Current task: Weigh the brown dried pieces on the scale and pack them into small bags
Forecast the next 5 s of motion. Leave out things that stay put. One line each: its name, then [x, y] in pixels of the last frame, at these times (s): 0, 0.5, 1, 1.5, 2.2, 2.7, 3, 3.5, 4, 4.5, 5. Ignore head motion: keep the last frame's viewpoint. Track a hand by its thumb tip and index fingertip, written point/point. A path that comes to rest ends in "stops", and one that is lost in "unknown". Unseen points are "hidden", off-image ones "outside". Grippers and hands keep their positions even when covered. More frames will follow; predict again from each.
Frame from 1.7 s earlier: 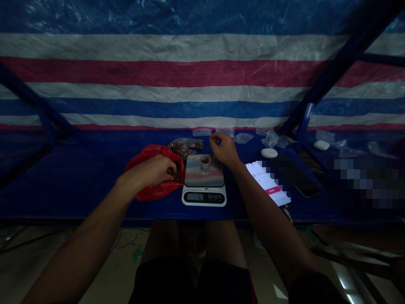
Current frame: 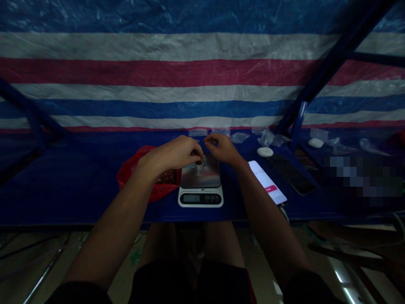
left hand: [198, 158]/[204, 161] [195, 157]/[199, 160] [194, 158]/[198, 160] [174, 161]/[178, 163] [154, 183]/[162, 184] [154, 183]/[162, 185] [154, 181]/[161, 185] [164, 172]/[170, 174] [197, 158]/[205, 161] [196, 158]/[204, 162] [200, 161]/[209, 159]
right hand: [208, 144]/[203, 144] [232, 169]/[227, 169] [220, 162]/[211, 162] [209, 164]/[203, 168] [212, 165]/[207, 168] [200, 159]/[194, 161] [200, 137]/[198, 140] [203, 139]/[202, 143] [202, 142]/[201, 145] stops

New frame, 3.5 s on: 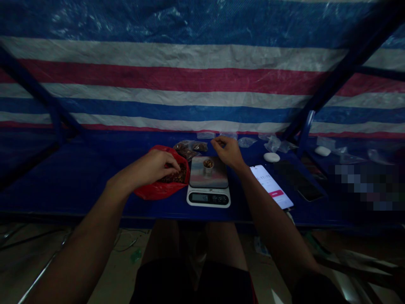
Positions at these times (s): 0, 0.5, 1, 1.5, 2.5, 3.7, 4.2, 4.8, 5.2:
small clear zip bag: [206, 135] [206, 135] [206, 135] [206, 135] [206, 135] [206, 135] [206, 135] [211, 135] [204, 123]
left hand: [175, 170]/[180, 173] [208, 158]/[215, 162] [207, 159]/[214, 162] [210, 162]/[219, 160] [198, 157]/[202, 158] [189, 161]/[192, 161] [210, 136]/[210, 126] [211, 141]/[211, 128] [209, 129]/[212, 114]
right hand: [212, 141]/[210, 145] [212, 143]/[210, 147] [210, 144]/[209, 148] [210, 145]/[209, 149] [207, 154]/[204, 155] [207, 153]/[208, 156] [235, 128]/[230, 128] [223, 132]/[220, 134] [218, 141]/[215, 140]

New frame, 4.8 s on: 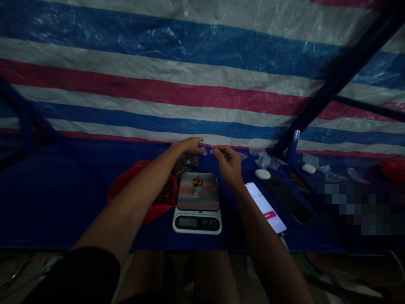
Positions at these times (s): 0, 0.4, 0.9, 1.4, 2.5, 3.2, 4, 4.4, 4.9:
small clear plastic cup: [197, 186] [197, 186] [198, 185] [203, 177] [197, 163] [199, 180] [195, 185] stops
small clear zip bag: [203, 149] [196, 139] [177, 172] [183, 176] [182, 168] [171, 155] [176, 162] [174, 165] [174, 165]
red plastic bag of dried pieces: [149, 193] [149, 193] [149, 193] [149, 193] [149, 193] [149, 193] [149, 193] [149, 193] [133, 191]
left hand: [202, 155]/[203, 141] [200, 144]/[204, 129] [180, 181]/[192, 161] [188, 183]/[198, 160] [195, 178]/[196, 153] [178, 152]/[171, 139] [182, 167]/[180, 148] [156, 170]/[155, 158] [139, 160]/[145, 157]
right hand: [214, 149]/[212, 151] [210, 159]/[206, 156] [200, 194]/[197, 179] [199, 185]/[197, 175] [191, 171]/[192, 153] [196, 182]/[190, 162] [191, 178]/[189, 169] [194, 166]/[194, 166] [195, 168]/[194, 168]

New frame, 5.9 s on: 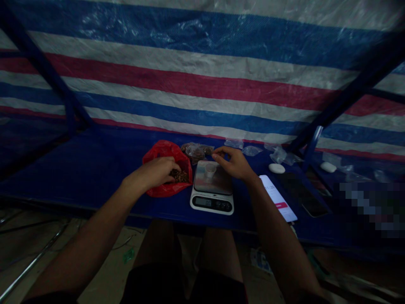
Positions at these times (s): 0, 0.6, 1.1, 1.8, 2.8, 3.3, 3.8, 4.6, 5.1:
left hand: [172, 177]/[180, 174] [174, 175]/[178, 175] [174, 172]/[179, 175] [189, 162]/[198, 164] [211, 167]/[221, 170] [211, 165]/[219, 170] [189, 185]/[193, 177] [180, 185]/[189, 188] [185, 190]/[186, 191]

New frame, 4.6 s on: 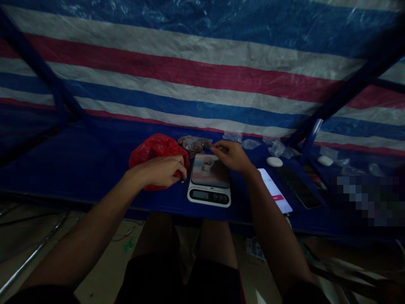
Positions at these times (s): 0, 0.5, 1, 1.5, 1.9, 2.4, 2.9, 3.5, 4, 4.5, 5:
left hand: [177, 178]/[186, 181] [182, 183]/[183, 184] [205, 157]/[208, 158] [172, 171]/[174, 169] [171, 163]/[176, 166] [199, 155]/[208, 156] [205, 161]/[214, 164] [213, 161]/[219, 160] [169, 170]/[171, 168] [173, 168]/[177, 171] [183, 159]/[188, 162]

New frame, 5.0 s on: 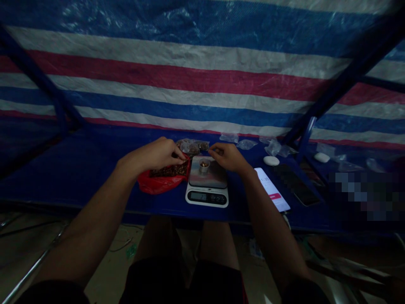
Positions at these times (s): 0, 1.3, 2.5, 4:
left hand: [180, 162]/[186, 165] [199, 161]/[207, 164] [206, 161]/[213, 162] [184, 174]/[189, 171]

